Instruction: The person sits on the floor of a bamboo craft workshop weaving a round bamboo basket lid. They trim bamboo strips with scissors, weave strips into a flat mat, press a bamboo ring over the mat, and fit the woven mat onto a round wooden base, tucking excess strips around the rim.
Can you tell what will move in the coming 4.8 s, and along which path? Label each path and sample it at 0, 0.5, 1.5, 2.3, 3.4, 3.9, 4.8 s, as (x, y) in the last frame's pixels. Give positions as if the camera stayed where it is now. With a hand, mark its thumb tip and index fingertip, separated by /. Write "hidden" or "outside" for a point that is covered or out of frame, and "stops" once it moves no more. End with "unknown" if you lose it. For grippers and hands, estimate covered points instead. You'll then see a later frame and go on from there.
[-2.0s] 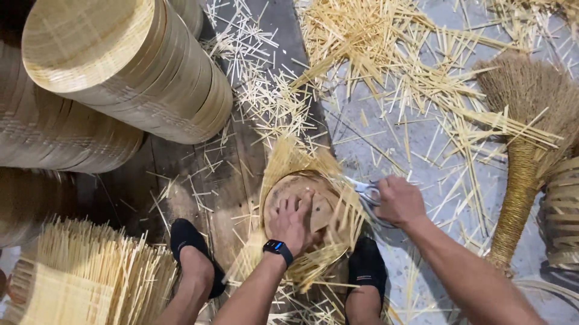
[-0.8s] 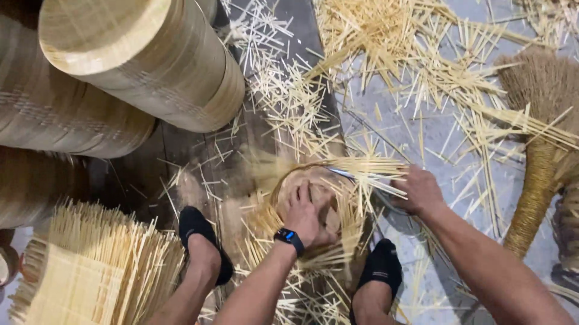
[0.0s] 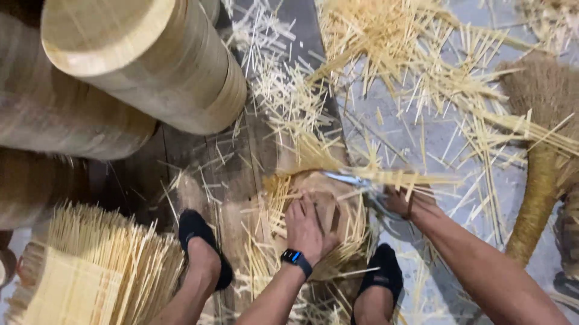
metal scissors: (364, 184) (374, 189) (367, 184) (363, 179) (446, 150) (415, 172) (415, 172)
round wooden mold with handle: (321, 209) (318, 214) (314, 217) (316, 218) (325, 222) (330, 227) (326, 219)
round woven bamboo lid: (312, 172) (312, 175) (316, 182) (311, 174) (337, 180) (345, 187) (324, 172)
left hand: (337, 239)/(303, 189) (317, 245)/(313, 193) (343, 227)/(309, 197) (342, 235)/(329, 202) (317, 181)/(311, 178) (334, 180)/(329, 178) (285, 209)/(278, 207)
right hand: (387, 181)/(391, 179) (387, 200)/(393, 191) (372, 193)/(385, 178) (373, 196)/(384, 174) (432, 165)/(447, 167) (368, 224)/(369, 224) (372, 231)/(368, 234)

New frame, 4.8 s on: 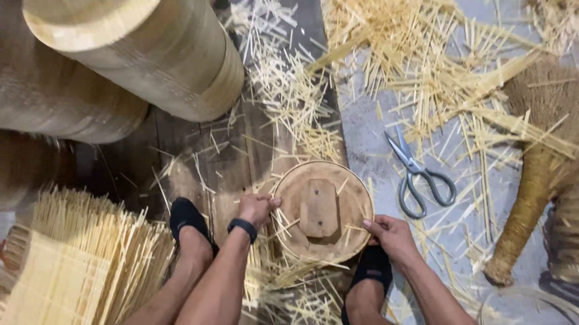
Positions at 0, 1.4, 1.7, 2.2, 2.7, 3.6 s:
round wooden mold with handle: (321, 211) (398, 201) (437, 226) (442, 247) (443, 242) (441, 259)
round woven bamboo lid: (321, 163) (314, 182) (304, 173) (328, 156) outside hidden
left hand: (279, 199)/(272, 197) (274, 180)/(281, 178) (264, 203)/(271, 197) (290, 204)/(301, 196) (94, 24)/(106, 15) (123, 255)/(121, 216)
right hand: (366, 225)/(363, 227) (431, 194)/(407, 188) (433, 223)/(473, 208) (423, 253)/(466, 225) (427, 253)/(463, 231) (414, 248)/(461, 222)

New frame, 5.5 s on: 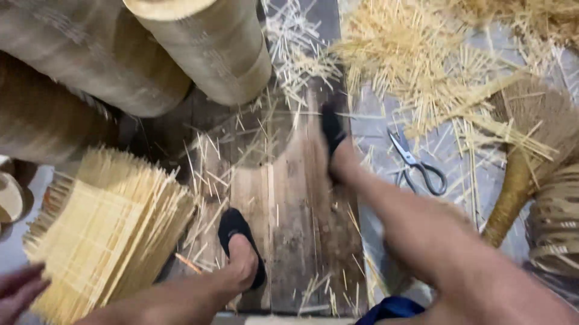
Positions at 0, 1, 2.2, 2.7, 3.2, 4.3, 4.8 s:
round wooden mold with handle: (448, 215) (308, 158) (292, 163) (292, 163) hidden hidden hidden
woven bamboo mat: (95, 230) (95, 230) (130, 209) (156, 157) (301, 161) stops
right hand: (342, 130)/(335, 137) (348, 163)/(344, 158) (377, 187)/(368, 188) (381, 183)/(366, 184) (365, 183)/(363, 181) (334, 182)/(348, 163) outside/(514, 301)

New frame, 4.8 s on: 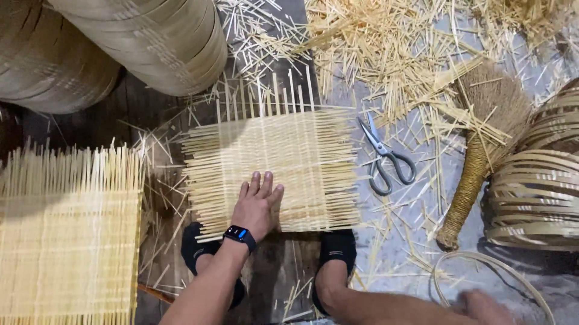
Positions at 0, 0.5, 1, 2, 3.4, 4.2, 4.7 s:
thin bamboo ring: (493, 289) (515, 259) (460, 137) (326, 200) (290, 201) (276, 179) (278, 178)
thin bamboo ring: (493, 291) (505, 262) (447, 143) (409, 189) (417, 173) stops
left hand: (271, 209)/(280, 185) (274, 222)/(278, 184) (274, 221)/(278, 180) (307, 195)/(324, 213) (200, 145)/(209, 159) (229, 182)/(225, 178) (231, 182)/(224, 180)
right hand: (451, 306)/(470, 279) (545, 269)/(548, 270) (436, 178)/(438, 172) (331, 218)/(324, 181) (379, 143)/(359, 162) (322, 167)/(328, 160) (323, 168)/(329, 162)

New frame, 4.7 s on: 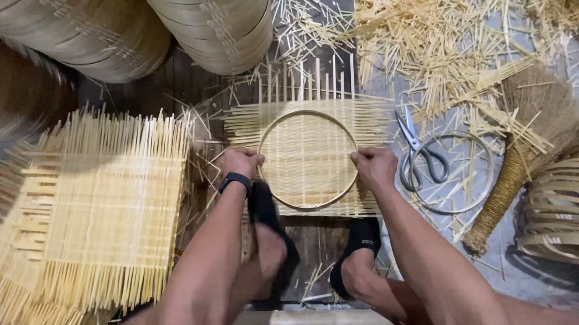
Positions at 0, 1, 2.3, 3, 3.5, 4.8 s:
metal scissors: (418, 150) (418, 150) (418, 150) (418, 150) (418, 150) (421, 163)
woven bamboo mat: (308, 155) (312, 152) (312, 144) (308, 155) (329, 136) (330, 93)
thin bamboo ring: (308, 160) (317, 170) (310, 162) (306, 168) (325, 131) (323, 147)
thin bamboo ring: (451, 173) (451, 173) (451, 173) (451, 173) (448, 181) (485, 108)
left hand: (261, 159)/(254, 157) (302, 129)/(300, 119) (305, 109)/(296, 123) (279, 120)/(271, 140) (315, 127)/(292, 121) (326, 183)/(330, 135)
right hand: (354, 154)/(361, 149) (300, 215)/(299, 178) (323, 109)/(324, 114) (332, 115)/(338, 132) (436, 177)/(441, 175) (409, 177)/(414, 185)

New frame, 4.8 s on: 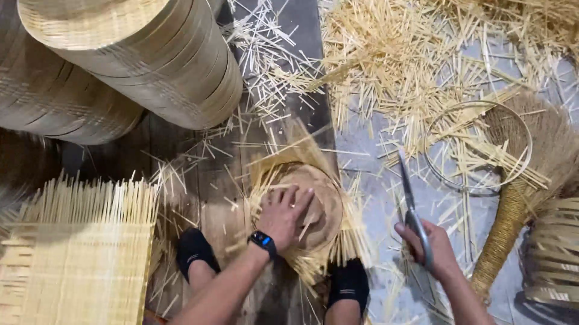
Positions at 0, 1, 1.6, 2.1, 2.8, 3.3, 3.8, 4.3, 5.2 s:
metal scissors: (413, 217) (366, 209) (360, 200) (363, 201) (362, 202) (350, 195) (360, 204) (369, 202) (348, 200)
round wooden mold with handle: (305, 206) (301, 214) (310, 225) (306, 221) (309, 226) stops
woven bamboo mat: (299, 158) (301, 166) (311, 182) (316, 178) (307, 184) (300, 183) (305, 185) (304, 174) (312, 181)
thin bamboo ring: (303, 203) (301, 211) (311, 223) (306, 221) (309, 226) stops
left hand: (307, 241)/(310, 190) (324, 233)/(311, 196) (325, 251)/(326, 214) (332, 228)/(295, 203) (319, 244)/(306, 198) (307, 256)/(324, 211) (335, 243)/(321, 212) (336, 247)/(311, 205) (320, 253)/(320, 201)
right hand: (400, 231)/(407, 239) (370, 223)/(387, 214) (376, 213)/(385, 201) (363, 213)/(381, 194) (382, 223)/(387, 204) (379, 211)/(382, 201) (385, 212)/(389, 204) (384, 207)/(389, 204) (390, 197)/(381, 196)

